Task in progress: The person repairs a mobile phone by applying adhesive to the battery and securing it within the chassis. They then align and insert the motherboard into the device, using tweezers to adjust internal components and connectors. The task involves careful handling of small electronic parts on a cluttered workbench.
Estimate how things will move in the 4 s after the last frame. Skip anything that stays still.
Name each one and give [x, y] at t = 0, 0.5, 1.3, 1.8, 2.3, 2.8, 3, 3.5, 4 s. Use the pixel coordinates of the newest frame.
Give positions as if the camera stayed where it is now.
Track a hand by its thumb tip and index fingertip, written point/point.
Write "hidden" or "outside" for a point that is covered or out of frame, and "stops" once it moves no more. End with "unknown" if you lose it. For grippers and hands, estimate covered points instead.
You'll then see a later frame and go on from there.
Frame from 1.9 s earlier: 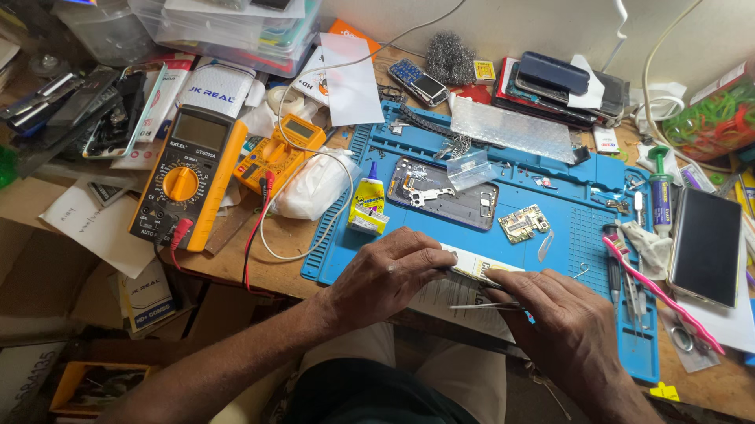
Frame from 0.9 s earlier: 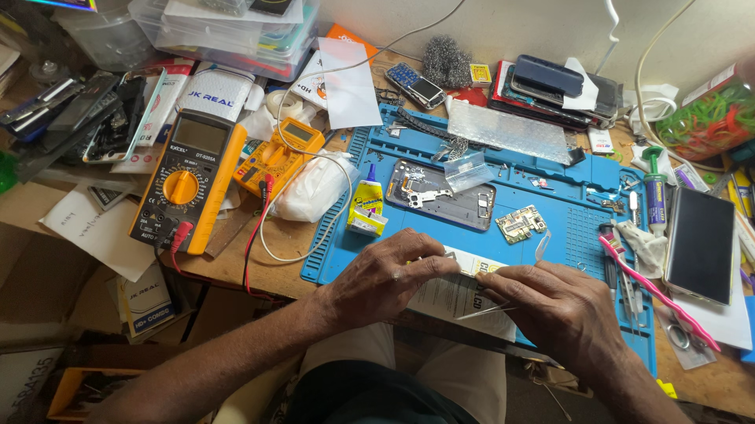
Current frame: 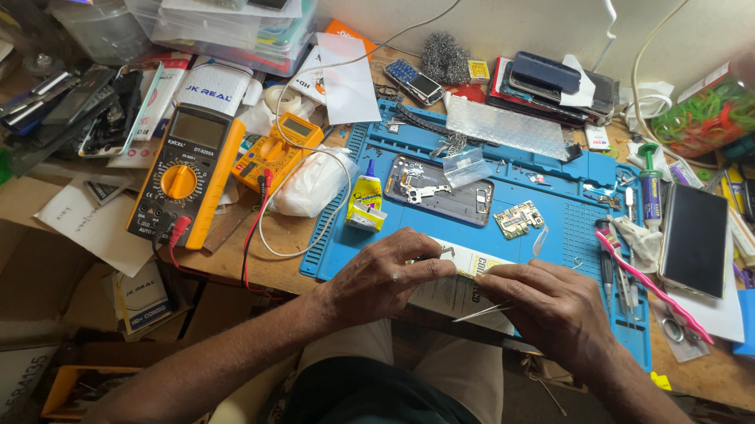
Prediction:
phone chassis with battery: [464, 274] [464, 276] [461, 277] [467, 280] [472, 275] [448, 251] [452, 274] [460, 281] [454, 281]
metal tweezers: [486, 311] [504, 271] [479, 272] [499, 292] [497, 303] [531, 279] [530, 267] [541, 279] [552, 291]
left hand: [421, 276]/[454, 265] [421, 278]/[453, 272] [425, 299]/[453, 278] [429, 290]/[454, 275] [437, 264]/[456, 239] [449, 277]/[426, 230] [429, 249]/[413, 187] [443, 313]/[469, 246] [442, 313]/[468, 255]
right hand: [493, 301]/[484, 279] [488, 282]/[488, 273] [472, 289]/[467, 273] [490, 302]/[489, 274] [509, 279]/[506, 262] [503, 284]/[492, 265] [508, 283]/[494, 271] [546, 254]/[527, 250] [511, 285]/[509, 268]

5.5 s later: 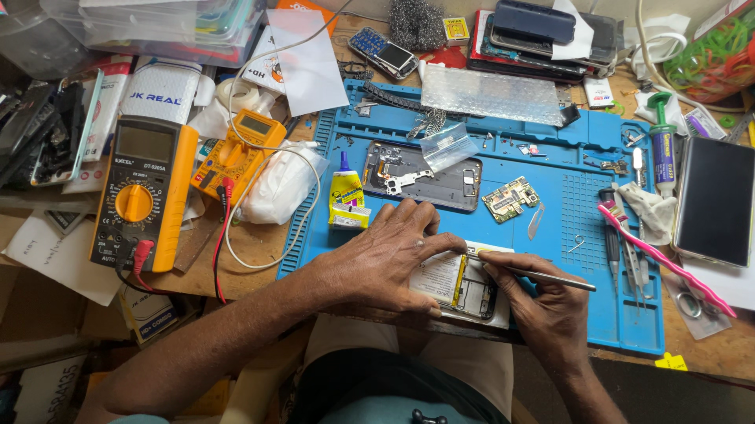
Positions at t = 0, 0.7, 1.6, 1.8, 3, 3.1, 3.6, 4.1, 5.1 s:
metal tweezers: [540, 276] [540, 275] [540, 274] [543, 274] [541, 276] [539, 277] [539, 277] [535, 277] [495, 234]
right hand: [495, 274]/[491, 259] [493, 275]/[490, 260] [493, 274]/[489, 263] [495, 274]/[491, 261] [495, 271]/[491, 257] [491, 272]/[489, 257] [491, 272]/[489, 256] [489, 272]/[487, 257] [485, 253]/[477, 243]

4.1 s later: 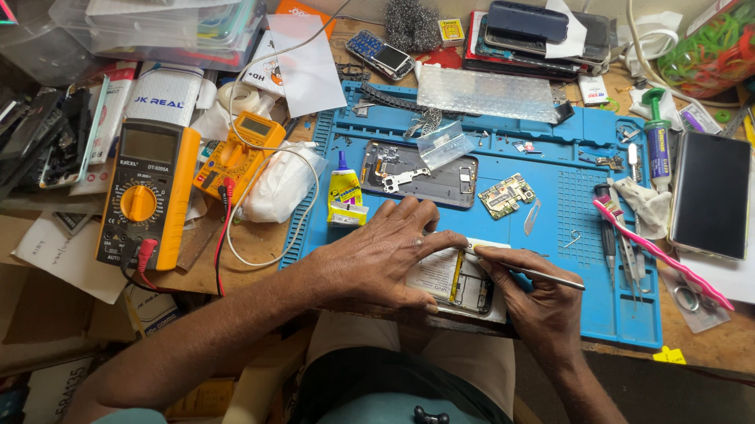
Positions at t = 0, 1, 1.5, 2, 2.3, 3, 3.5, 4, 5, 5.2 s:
metal tweezers: [531, 272] [492, 231] [527, 211] [582, 235] [583, 232] [587, 224] [589, 217] stops
phone motherboard: [505, 196] [505, 196] [505, 196] [505, 196] [509, 197] [518, 212] [542, 258] [515, 253] [530, 253] [525, 257]
left hand: [425, 309]/[460, 243] [430, 315]/[450, 241] [430, 315]/[449, 222] [387, 240]/[386, 226] [425, 253]/[428, 217] [497, 215]/[496, 202] [436, 295]/[462, 234] [506, 246]/[518, 207] [450, 303]/[477, 275] [446, 301]/[466, 280]
right hand: [487, 269]/[485, 254] [482, 251]/[475, 241] [525, 226]/[513, 208] [578, 245]/[585, 223] [496, 222]/[522, 161] [530, 231]/[546, 188] [560, 276]/[563, 231] [532, 268]/[535, 215] [524, 293]/[550, 216] [518, 297]/[542, 220]

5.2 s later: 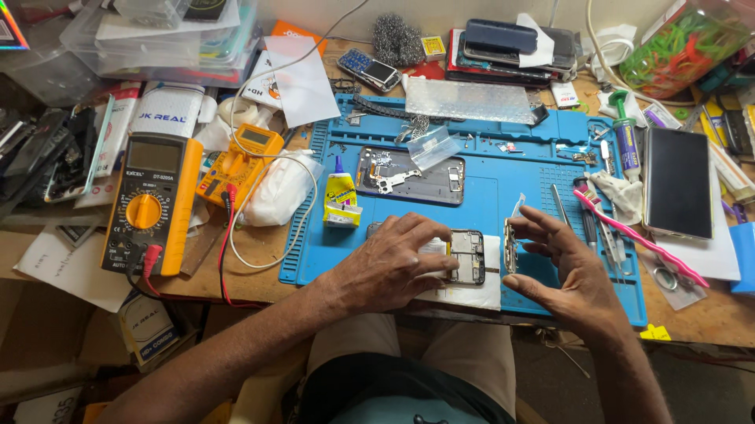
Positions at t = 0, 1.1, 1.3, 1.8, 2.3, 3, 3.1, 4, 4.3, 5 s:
phone motherboard: [510, 247] [506, 246] [520, 239] [528, 235] [529, 234] [537, 234] [538, 233] [547, 244] [538, 256] [487, 249]
left hand: [438, 291]/[456, 269] [441, 281]/[461, 253] [463, 281]/[464, 239] [466, 278]/[464, 251] [455, 254]/[452, 257] [461, 250]/[460, 254] [463, 255]/[455, 257] [468, 235]/[461, 242] [422, 297]/[442, 232] [421, 295]/[427, 238]
right hand: [505, 283]/[522, 211] [496, 280]/[518, 207] [504, 273]/[537, 210] [505, 271]/[538, 206] [507, 270]/[539, 205] [508, 270]/[541, 206] [508, 268]/[543, 205] [512, 267]/[549, 203] [522, 272]/[544, 224] [468, 271]/[451, 237]

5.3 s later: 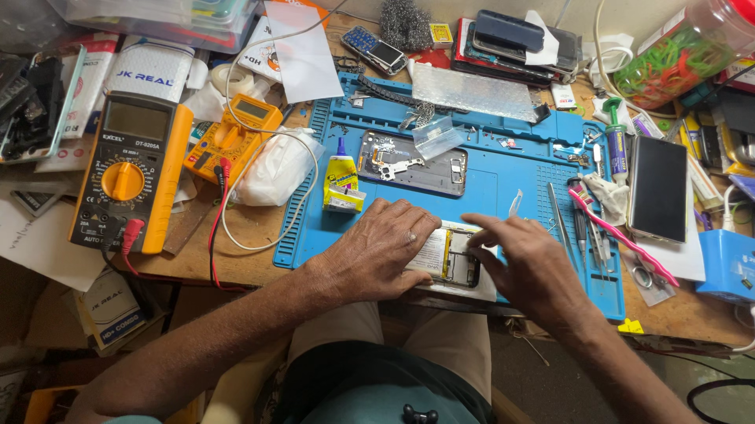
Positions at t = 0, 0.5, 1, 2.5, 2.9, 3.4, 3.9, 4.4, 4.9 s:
phone motherboard: [540, 239] [540, 239] [540, 239] [540, 239] [540, 239] [540, 239] [550, 245] [518, 248] [557, 231]
left hand: [424, 284]/[432, 227] [425, 283]/[434, 230] [425, 281]/[432, 230] [425, 282]/[431, 231] [427, 281]/[433, 230] [424, 289]/[426, 240] [425, 275]/[436, 217] [463, 249]/[465, 209] [470, 233]/[467, 195]
right hand: [473, 254]/[464, 218] [471, 248]/[456, 215] [466, 246]/[453, 216] [479, 251]/[458, 230] [473, 255]/[459, 228] [521, 211]/[520, 187] [516, 272]/[521, 213] [495, 230]/[480, 221] [474, 268]/[480, 198]

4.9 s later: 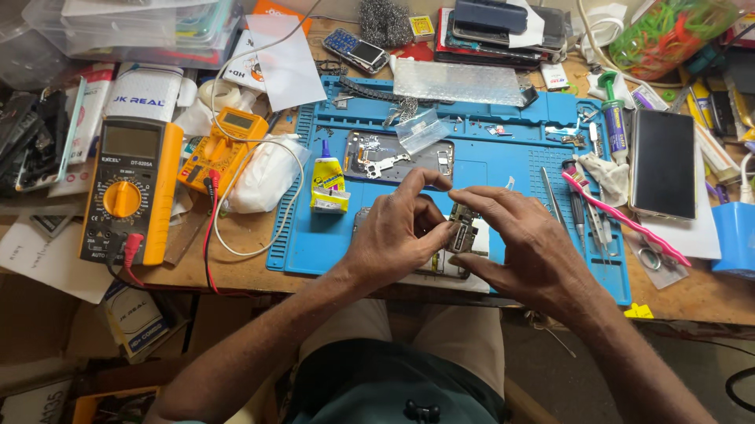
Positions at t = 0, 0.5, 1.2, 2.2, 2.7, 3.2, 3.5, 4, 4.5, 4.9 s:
phone chassis with battery: [425, 257] [419, 252] [419, 249] [424, 249] [416, 246] [418, 241] [419, 240] [419, 239] [426, 239] [426, 242]
phone motherboard: [462, 228] [449, 236] [441, 250] [457, 244] [435, 246] [444, 244] [450, 247] [455, 247] [470, 250] [467, 256]
left hand: [451, 228]/[447, 190] [416, 283]/[439, 234] [417, 283]/[439, 242] [424, 279]/[437, 242] [420, 277]/[437, 254] [424, 289]/[446, 273] [423, 300]/[450, 280] [426, 310]/[457, 286] [412, 311]/[450, 286] [402, 317]/[442, 292]
right hand: [459, 263]/[457, 193] [467, 274]/[463, 208] [462, 284]/[452, 219] [465, 281]/[461, 207] [462, 279]/[451, 218] [466, 279]/[454, 217] [468, 280]/[458, 219] [470, 282]/[461, 218] [475, 281]/[465, 221] [472, 285]/[461, 228]

